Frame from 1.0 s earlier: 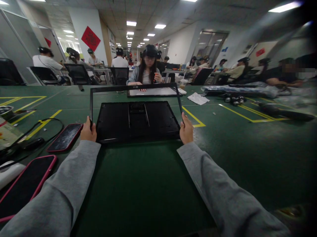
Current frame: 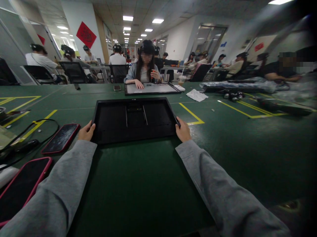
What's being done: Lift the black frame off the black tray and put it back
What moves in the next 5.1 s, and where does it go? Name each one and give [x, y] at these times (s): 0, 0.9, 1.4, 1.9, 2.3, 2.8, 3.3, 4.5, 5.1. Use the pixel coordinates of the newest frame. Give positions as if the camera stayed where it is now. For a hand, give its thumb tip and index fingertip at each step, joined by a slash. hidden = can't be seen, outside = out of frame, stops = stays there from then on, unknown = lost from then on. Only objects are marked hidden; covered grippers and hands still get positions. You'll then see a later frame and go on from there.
black rectangular bezel frame: [135, 120] [164, 114] [135, 120] [134, 112] [134, 102] [136, 120] stops
black plastic tray: [136, 121] [164, 115] [136, 121] stops
left hand: [94, 125]/[91, 121] [144, 127]/[134, 116] [95, 129]/[91, 123] [91, 124]/[85, 116] [87, 121]/[77, 112] [96, 128]/[93, 124] stops
right hand: [177, 124]/[177, 116] [157, 129]/[154, 126] [176, 124]/[178, 115] [184, 120]/[185, 111] [189, 118]/[193, 106] [179, 125]/[179, 117] stops

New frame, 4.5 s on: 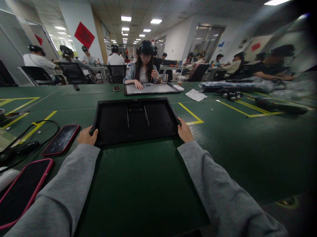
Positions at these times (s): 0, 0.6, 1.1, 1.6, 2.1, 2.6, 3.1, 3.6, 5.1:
black rectangular bezel frame: [137, 121] [136, 121] [137, 121] [137, 120] [137, 121] [136, 120] [136, 120] [134, 103] [137, 120]
left hand: [96, 130]/[93, 126] [96, 130]/[93, 126] [96, 129]/[92, 126] [97, 129]/[93, 127] [96, 129]/[92, 126] [97, 130]/[93, 126] [97, 130]/[92, 126] [89, 126]/[80, 116] [96, 131]/[92, 125]
right hand: [179, 125]/[178, 117] [179, 125]/[177, 117] [179, 125]/[178, 117] [179, 126]/[177, 117] [179, 125]/[177, 118] [179, 126]/[177, 117] [179, 125]/[177, 117] [187, 119]/[192, 108] [179, 125]/[177, 117]

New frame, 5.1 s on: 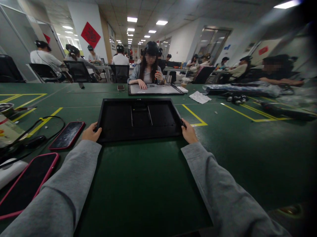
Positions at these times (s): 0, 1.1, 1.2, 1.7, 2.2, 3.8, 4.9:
black rectangular bezel frame: [141, 119] [141, 119] [141, 119] [141, 118] [141, 119] [165, 110] [143, 120]
black plastic tray: [141, 120] [141, 120] [141, 120] [141, 120] [141, 120] [165, 111] [143, 121]
right hand: [183, 126]/[181, 118] [183, 127]/[182, 119] [183, 126]/[181, 119] [184, 126]/[183, 117] [183, 127]/[182, 119] [157, 133]/[152, 130] [186, 126]/[186, 119]

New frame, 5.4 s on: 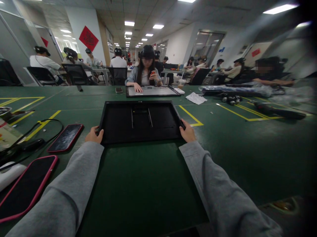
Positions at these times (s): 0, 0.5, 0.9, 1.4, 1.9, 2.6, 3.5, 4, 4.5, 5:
black rectangular bezel frame: [141, 122] [139, 121] [142, 99] [139, 119] [140, 121] [140, 121] [162, 113] [162, 113] [147, 124] [139, 124]
black plastic tray: [141, 122] [140, 122] [140, 122] [140, 122] [140, 122] [140, 122] [162, 114] [162, 114] [147, 125] [140, 124]
left hand: [103, 130]/[98, 127] [101, 130]/[97, 127] [96, 126]/[86, 117] [100, 128]/[97, 124] [101, 130]/[97, 127] [100, 129]/[97, 127] [149, 129]/[141, 125] [150, 130]/[143, 125] unknown
right hand: [181, 126]/[181, 119] [180, 125]/[181, 118] [192, 119]/[201, 108] [181, 125]/[181, 117] [180, 126]/[179, 119] [180, 124]/[180, 119] [155, 133]/[149, 130] [159, 132]/[152, 131] [180, 126]/[175, 121] [180, 127]/[180, 120]

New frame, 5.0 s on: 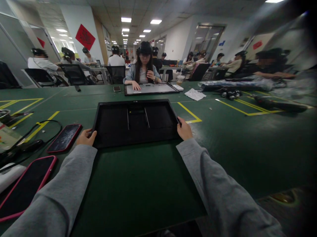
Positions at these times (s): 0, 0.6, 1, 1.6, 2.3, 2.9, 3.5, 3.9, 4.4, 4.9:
black rectangular bezel frame: [136, 122] [136, 123] [135, 118] [136, 107] [136, 121] [137, 123] [137, 124] [136, 123] [138, 121] [135, 108]
black plastic tray: [137, 123] [137, 123] [137, 123] [137, 123] [137, 123] [137, 123] [137, 123] [137, 123] [138, 121] [135, 109]
left hand: [96, 132]/[92, 131] [97, 133]/[93, 130] [94, 130]/[91, 125] [91, 128]/[85, 122] [95, 131]/[93, 127] [96, 132]/[93, 130] [128, 147]/[129, 135] [126, 147]/[126, 140] [123, 146]/[125, 141] [126, 123]/[126, 119]
right hand: [178, 125]/[177, 117] [178, 126]/[178, 117] [180, 123]/[181, 114] [187, 119]/[191, 107] [179, 125]/[180, 116] [178, 126]/[178, 117] [150, 137]/[151, 123] [149, 143]/[146, 138] [155, 140]/[147, 139] [145, 120]/[143, 117]

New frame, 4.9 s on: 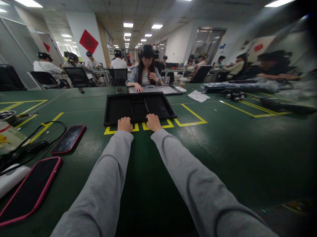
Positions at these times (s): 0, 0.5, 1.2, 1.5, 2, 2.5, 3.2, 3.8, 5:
black rectangular bezel frame: [139, 109] [140, 112] [143, 128] [140, 116] [140, 117] [140, 118] [140, 107] [140, 117] [141, 117]
black plastic tray: [139, 109] [140, 113] [143, 129] [140, 117] stops
left hand: [130, 123]/[130, 120] [129, 128]/[130, 124] [127, 153]/[131, 148] [127, 134]/[129, 131] [119, 135]/[123, 129] [103, 131]/[97, 123] [100, 126]/[91, 117] [102, 129]/[97, 122] [103, 129]/[101, 125]
right hand: [149, 120]/[147, 118] [152, 124]/[147, 122] [159, 146]/[152, 145] [153, 131]/[147, 129] [161, 133]/[155, 127] [179, 124]/[180, 118] [186, 119]/[187, 112] [180, 123]/[180, 117] [183, 122]/[183, 116]

